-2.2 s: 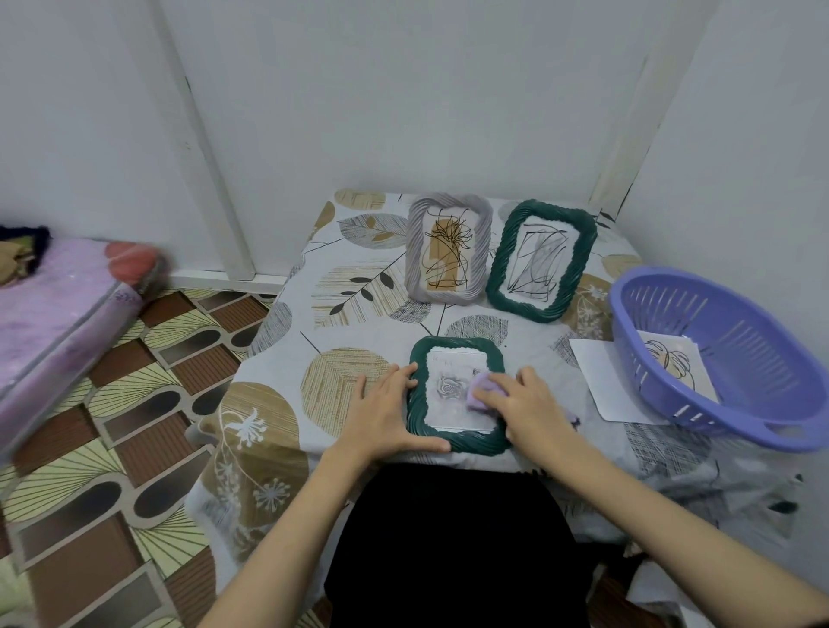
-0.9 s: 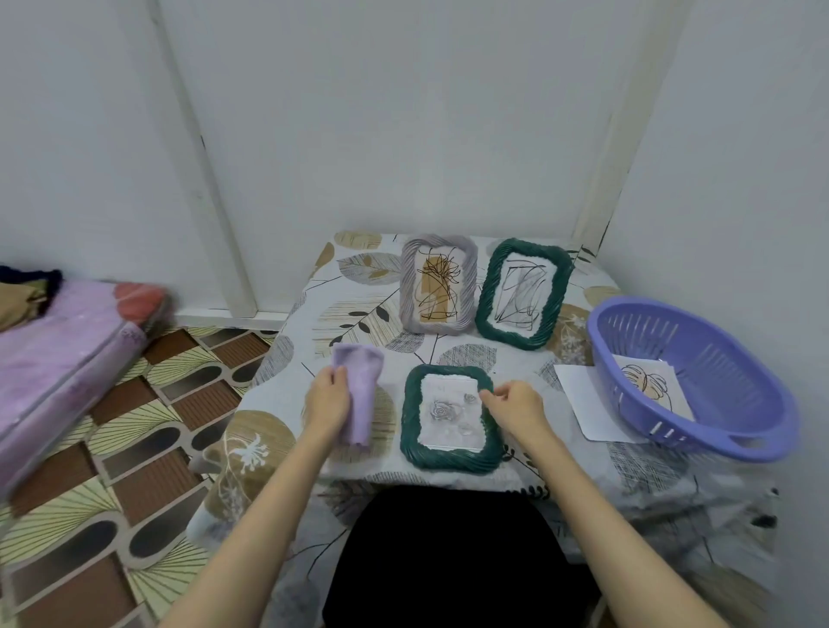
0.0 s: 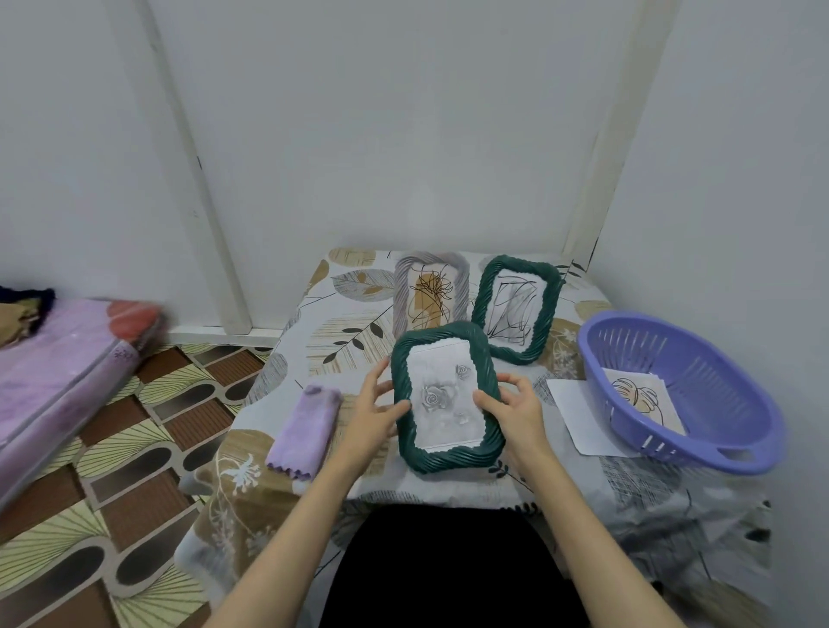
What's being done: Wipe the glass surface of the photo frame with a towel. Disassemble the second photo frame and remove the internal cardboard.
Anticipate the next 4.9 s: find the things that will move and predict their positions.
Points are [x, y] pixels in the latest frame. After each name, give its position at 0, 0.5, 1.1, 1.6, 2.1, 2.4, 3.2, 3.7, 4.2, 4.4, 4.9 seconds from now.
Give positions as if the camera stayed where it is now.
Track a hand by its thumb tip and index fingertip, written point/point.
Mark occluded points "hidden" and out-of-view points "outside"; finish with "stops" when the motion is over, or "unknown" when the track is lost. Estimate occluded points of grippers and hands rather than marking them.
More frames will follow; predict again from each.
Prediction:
green photo frame with rose drawing: [446, 396] [433, 388] [340, 309] [331, 306] stops
gray photo frame: [431, 293] [431, 293] [431, 293] [431, 293] [431, 293] [431, 293] [430, 332] [445, 357] [456, 409] [450, 428] [448, 430]
brown cardboard backing: hidden hidden hidden hidden hidden hidden hidden hidden [452, 407] [447, 426] [446, 428]
paper with orange flower drawing: [431, 295] [431, 295] [431, 295] [431, 295] [431, 295] [431, 295] [431, 333] hidden hidden hidden hidden
left hand: [411, 400]/[392, 357] [392, 400]/[378, 345] [309, 320]/[295, 273] [306, 316]/[288, 274] [315, 334]/[287, 289] [342, 303]/[335, 270] [400, 320]/[387, 287] [437, 357]/[434, 323] [420, 345]/[409, 322] [423, 371]/[411, 343] [417, 362]/[417, 354]
right hand: [474, 394]/[491, 383] [459, 370]/[474, 306] [363, 298]/[365, 255] [351, 292]/[353, 252] [369, 305]/[358, 257] [422, 279]/[414, 243] [468, 320]/[470, 275] [468, 308]/[490, 291] [496, 357]/[488, 340] [485, 371]/[474, 351] [473, 369]/[470, 356]

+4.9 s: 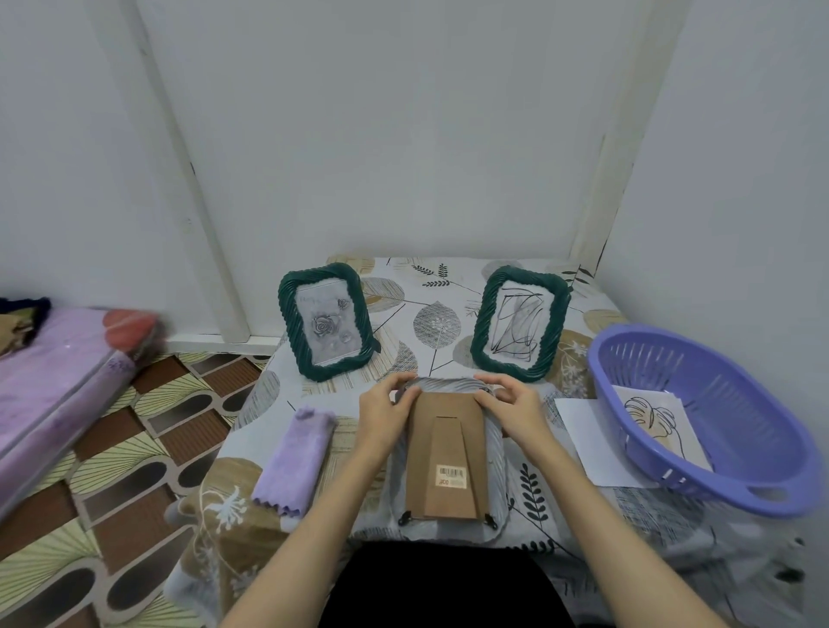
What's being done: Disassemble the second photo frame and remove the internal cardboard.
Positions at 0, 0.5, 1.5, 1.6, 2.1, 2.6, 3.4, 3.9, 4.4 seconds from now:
gray photo frame: [449, 458] [446, 470] [441, 451] [441, 448] [444, 444] [442, 442] [449, 446] [454, 444] [468, 449]
brown cardboard backing: [447, 456] [445, 466] [441, 450] [441, 446] [442, 445] [442, 441] [440, 434] [385, 420] [382, 451]
left hand: [416, 384]/[416, 375] [430, 424]/[408, 389] [427, 513]/[417, 461] [428, 511]/[413, 470] [428, 507]/[414, 489] [431, 455]/[417, 442] [442, 464]/[420, 409] [371, 448]/[359, 394] [401, 462]/[381, 422]
right hand: [475, 392]/[472, 377] [467, 420]/[477, 383] [470, 508]/[474, 452] [472, 504]/[473, 462] [473, 502]/[474, 478] [463, 459]/[469, 448] [456, 476]/[463, 458] [498, 447]/[500, 444] [525, 467]/[523, 456]

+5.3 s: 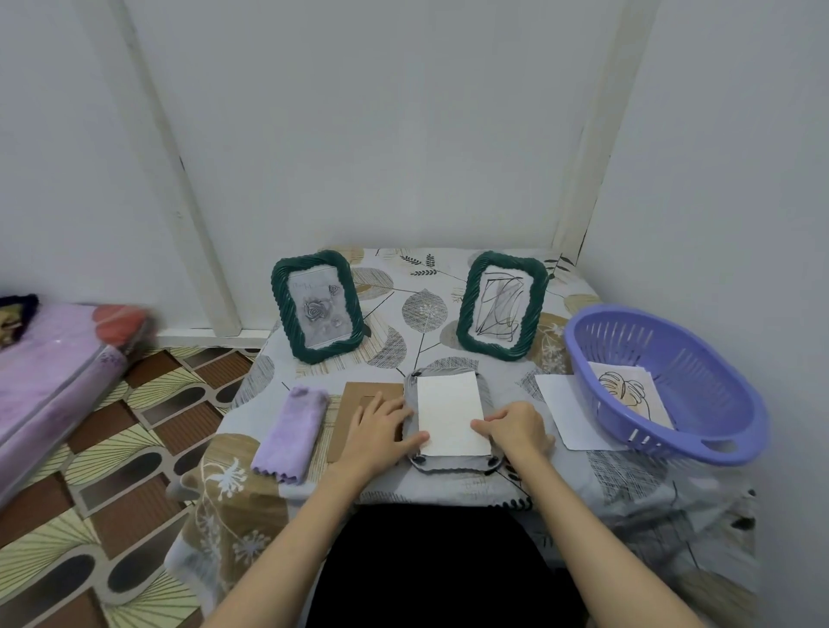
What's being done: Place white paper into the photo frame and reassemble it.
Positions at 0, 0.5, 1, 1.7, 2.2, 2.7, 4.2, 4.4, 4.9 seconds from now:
paper with orange flower drawing: [452, 414] [496, 356] [538, 371] [589, 414] [576, 417] stops
paper with leaf drawing: [628, 394] [628, 394] [628, 394] [628, 394] [628, 394] [632, 391] [448, 408] stops
left hand: [426, 430]/[412, 402] [482, 378]/[467, 341] [516, 394]/[513, 354] [579, 434]/[558, 391] [575, 369]/[566, 346] [602, 381]/[579, 349] [427, 437]/[423, 411] [427, 443]/[422, 417] [423, 442]/[422, 418]
right hand: [474, 419]/[484, 421] [514, 365]/[517, 368] [594, 394]/[600, 368] [609, 376]/[608, 356] [613, 383]/[616, 374] [678, 417]/[675, 411] [470, 444]/[470, 411] [471, 445]/[476, 415] [494, 428]/[484, 414]

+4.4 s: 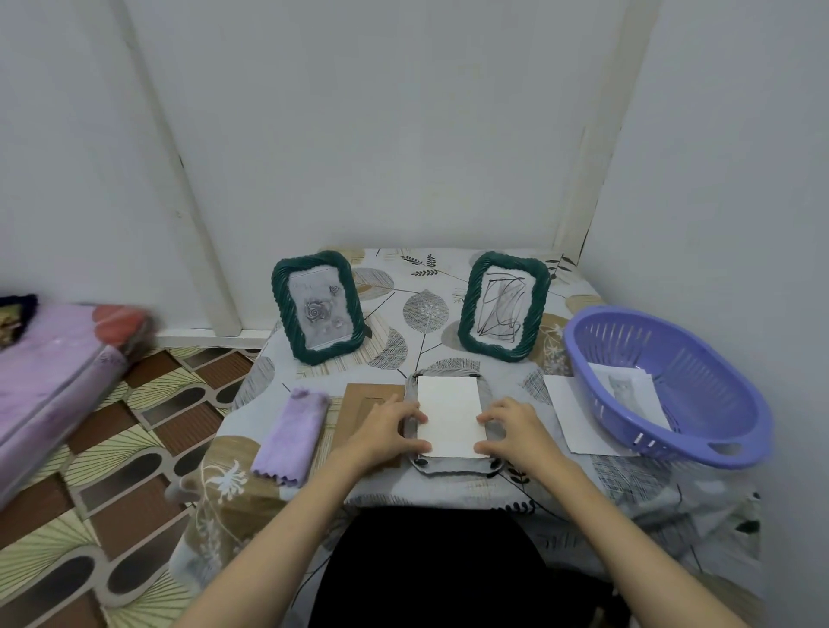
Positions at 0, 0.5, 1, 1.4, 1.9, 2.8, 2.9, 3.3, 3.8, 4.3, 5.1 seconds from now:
brown cardboard backing: [367, 416] [367, 416] [367, 416] [367, 416] [372, 424] [453, 383] [456, 400] [453, 413] stops
paper with leaf drawing: [451, 416] [452, 418] [454, 418] [452, 417] [456, 432] [456, 432] hidden hidden hidden hidden hidden
left hand: [429, 445]/[424, 419] [425, 444]/[424, 420] [427, 443]/[422, 414] [424, 445]/[420, 408] [387, 426]/[356, 413] [438, 393]/[422, 363] [443, 412]/[425, 375] [442, 428]/[423, 389] [430, 448]/[419, 394] stops
right hand: [473, 447]/[478, 417] [496, 430]/[486, 416] [503, 432]/[488, 411] [493, 429]/[485, 411] [502, 432]/[501, 429] [471, 405]/[470, 369] [472, 417]/[472, 389] [461, 430]/[465, 412] [484, 445]/[482, 430] [481, 443]/[478, 424] [481, 442]/[479, 416]

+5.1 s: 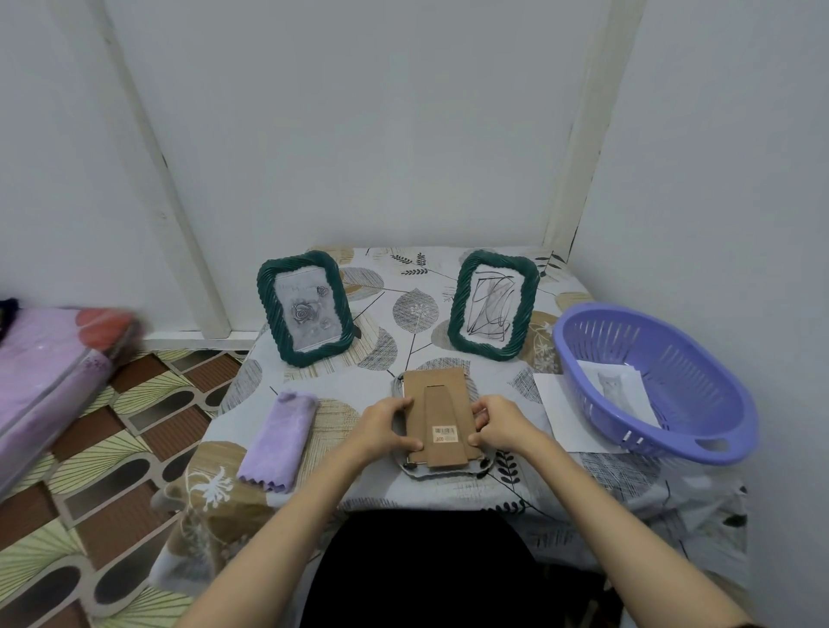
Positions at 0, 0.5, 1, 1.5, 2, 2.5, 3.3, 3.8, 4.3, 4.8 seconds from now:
gray photo frame: [442, 425] [442, 425] [438, 416] [435, 418] [436, 421] [437, 424] [425, 419] [420, 424] stops
brown cardboard backing: [439, 417] [439, 421] [437, 423] [437, 426] [438, 426] [438, 426] [424, 416] stops
left hand: [420, 447]/[408, 395] [420, 446]/[414, 407] [407, 382]/[397, 372] [408, 390]/[404, 377] [408, 389]/[406, 379] [408, 389]/[403, 375] [388, 418]/[376, 397] [395, 456]/[391, 424] [394, 450]/[394, 425] [376, 408]/[375, 396]
right hand: [471, 442]/[469, 416] [463, 440]/[468, 407] [468, 382]/[468, 368] [455, 390]/[448, 372] [456, 389]/[450, 369] [456, 390]/[454, 378] [480, 427]/[473, 395] [457, 464]/[452, 438] [451, 458]/[456, 448] [466, 427]/[462, 409]

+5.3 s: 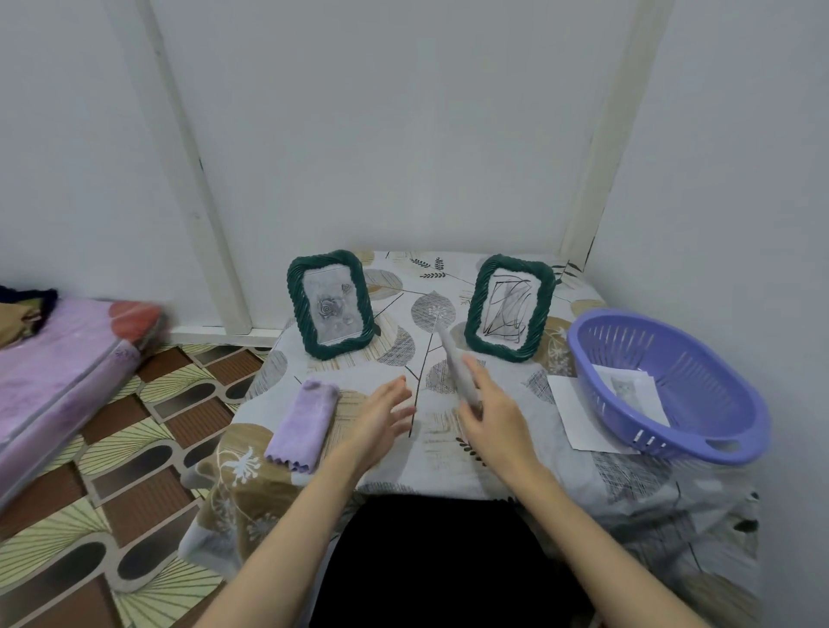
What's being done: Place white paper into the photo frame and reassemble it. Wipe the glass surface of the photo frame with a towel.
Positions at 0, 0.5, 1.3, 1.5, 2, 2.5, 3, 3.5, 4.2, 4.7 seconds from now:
lilac towel: [302, 426] [302, 426] [311, 431] [334, 421] [443, 422] [443, 416] [420, 405] [434, 395] [423, 382] [415, 383]
gray photo frame: [459, 366] [436, 408] [434, 416] [426, 423] [426, 423] [421, 397] [416, 391] stops
paper with leaf drawing: hidden [436, 408] [436, 414] [434, 414] [430, 412] [425, 410] [426, 412] [422, 414] [417, 416] [416, 424]
left hand: [404, 383]/[407, 380] [426, 459]/[400, 413] [319, 412]/[324, 397] [341, 405]/[346, 384] [410, 384]/[403, 363] [413, 442]/[402, 386] [411, 454]/[402, 390] [412, 453]/[403, 390] [399, 405]/[398, 382] [401, 409]/[397, 385]
right hand: [461, 396]/[463, 348] [456, 443]/[485, 419] [452, 452]/[482, 433] [442, 431]/[468, 394] [457, 408]/[448, 374] [437, 434]/[448, 425] [435, 432]/[421, 418] [444, 421]/[438, 409] [434, 407]/[423, 393] [421, 397]/[417, 390]

